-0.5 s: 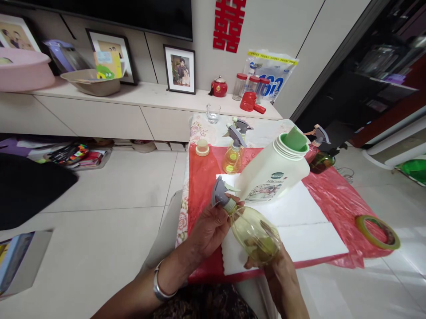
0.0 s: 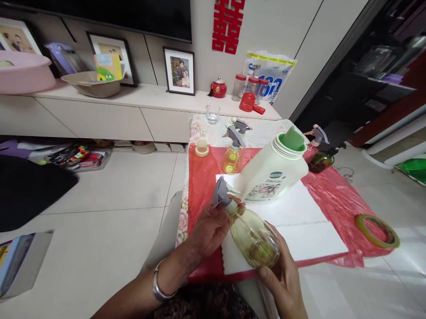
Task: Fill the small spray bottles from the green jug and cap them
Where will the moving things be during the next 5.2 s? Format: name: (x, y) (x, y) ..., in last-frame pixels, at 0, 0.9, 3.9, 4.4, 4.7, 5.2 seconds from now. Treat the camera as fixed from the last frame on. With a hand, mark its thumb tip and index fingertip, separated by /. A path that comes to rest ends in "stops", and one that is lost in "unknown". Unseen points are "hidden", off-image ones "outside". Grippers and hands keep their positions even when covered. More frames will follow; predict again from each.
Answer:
yellow spray bottle: (252, 235) (312, 249) (252, 152) stops
dark green pump bottle: (321, 161) (321, 161) hidden hidden (321, 196) (272, 240)
black pump head with tube: (337, 148) (337, 148) hidden hidden (360, 181) (273, 219)
left hand: (229, 212)/(232, 198) (280, 243)/(290, 228) unknown

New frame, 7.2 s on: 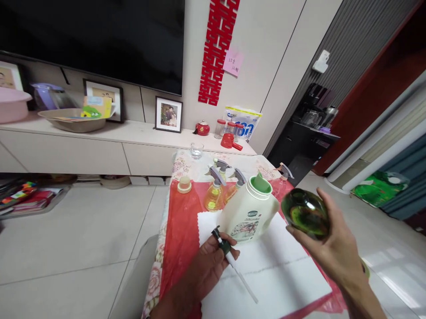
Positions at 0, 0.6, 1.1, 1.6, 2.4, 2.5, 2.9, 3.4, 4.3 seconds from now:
dark green pump bottle: (306, 214) (289, 184) (287, 176) (283, 175) (279, 171) (279, 170) (278, 165) (288, 173) (271, 276)
black pump head with tube: (223, 245) (224, 246) (225, 246) (225, 247) (226, 248) (225, 248) (226, 248) (225, 246) (212, 232)
left hand: (224, 250)/(226, 240) (225, 252)/(227, 241) (226, 252)/(227, 241) (226, 253)/(228, 242) (227, 253)/(228, 242) (227, 253)/(228, 242) (227, 254)/(229, 243) (227, 254)/(228, 243) (214, 238)/(213, 226)
right hand: (291, 222)/(318, 190) (295, 193)/(289, 165) (307, 183)/(276, 165) (299, 174)/(270, 168) (290, 171)/(264, 167) (290, 172)/(263, 167) (285, 173)/(263, 168) (297, 178)/(273, 163) (282, 293)/(269, 250)

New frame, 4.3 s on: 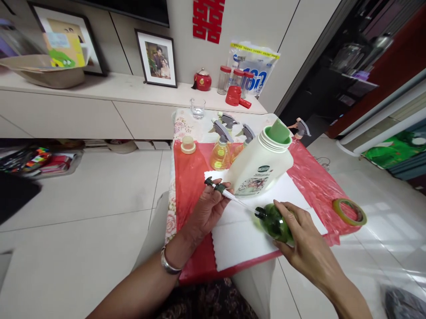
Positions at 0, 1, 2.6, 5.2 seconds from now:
dark green pump bottle: (276, 222) (253, 216) (251, 219) (247, 138)
black pump head with tube: (218, 187) (231, 195) (229, 194) (256, 128)
left hand: (221, 192)/(219, 182) (233, 203)/(235, 193) (229, 201)/(232, 192) unknown
right hand: (284, 235)/(276, 202) (252, 229)/(262, 198) (256, 240)/(275, 204) unknown

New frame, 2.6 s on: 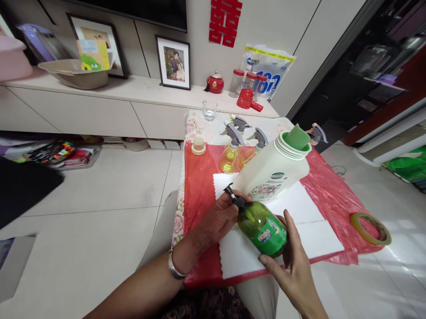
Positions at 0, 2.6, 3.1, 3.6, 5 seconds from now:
dark green pump bottle: (262, 229) (260, 141) stops
black pump head with tube: (236, 198) (268, 132) stops
clear pink spray bottle: (302, 151) (302, 151) (299, 152) (328, 155) (256, 243)
grey and pink spray head with tube: (317, 134) (317, 134) (314, 134) (366, 132) (238, 203)

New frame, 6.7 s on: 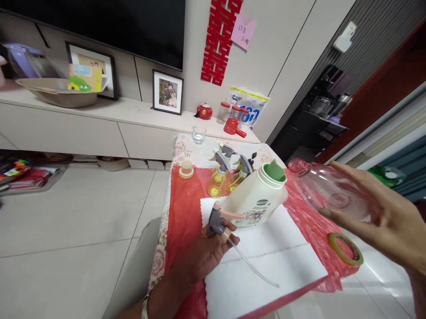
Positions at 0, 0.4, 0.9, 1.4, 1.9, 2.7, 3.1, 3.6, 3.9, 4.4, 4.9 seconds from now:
clear pink spray bottle: (329, 191) (325, 179) (320, 174) (318, 172) (317, 171) (317, 169) (316, 168) (316, 168) (316, 167) (314, 165) (312, 163)
right hand: (326, 209)/(332, 165) (322, 194)/(317, 154) (321, 186)/(310, 152) (320, 183)/(307, 152) (320, 181)/(304, 153) (323, 180)/(304, 153) (324, 179)/(303, 153) (325, 179)/(302, 152) (325, 177)/(301, 152) (327, 174)/(296, 151) (322, 168)/(295, 150)

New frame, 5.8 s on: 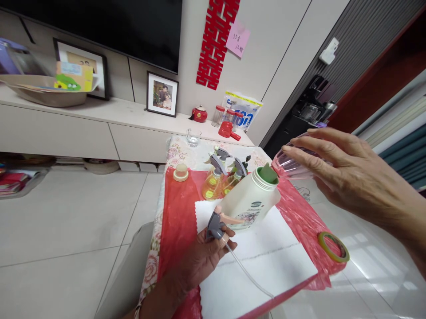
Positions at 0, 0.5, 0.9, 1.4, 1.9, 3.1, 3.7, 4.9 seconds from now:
clear pink spray bottle: (298, 163) (302, 169) (321, 211) (297, 267) (263, 266) (254, 270) (252, 271) (242, 269)
grey and pink spray head with tube: (218, 226) (217, 226) (211, 219) (204, 214) (214, 221) (219, 224) (225, 230) (226, 225)
left hand: (223, 239)/(219, 212) (221, 240)/(221, 222) (214, 233)/(215, 221) (210, 225)/(209, 215) (224, 233)/(223, 226) (228, 239)/(228, 232) (233, 247)/(230, 217) (227, 237)/(238, 240)
right hand: (311, 164)/(285, 150) (305, 178)/(294, 148) (315, 227)/(318, 188) (303, 283)/(295, 248) (268, 284)/(265, 247) (257, 285)/(257, 248) (255, 287)/(258, 248) (251, 281)/(253, 250)

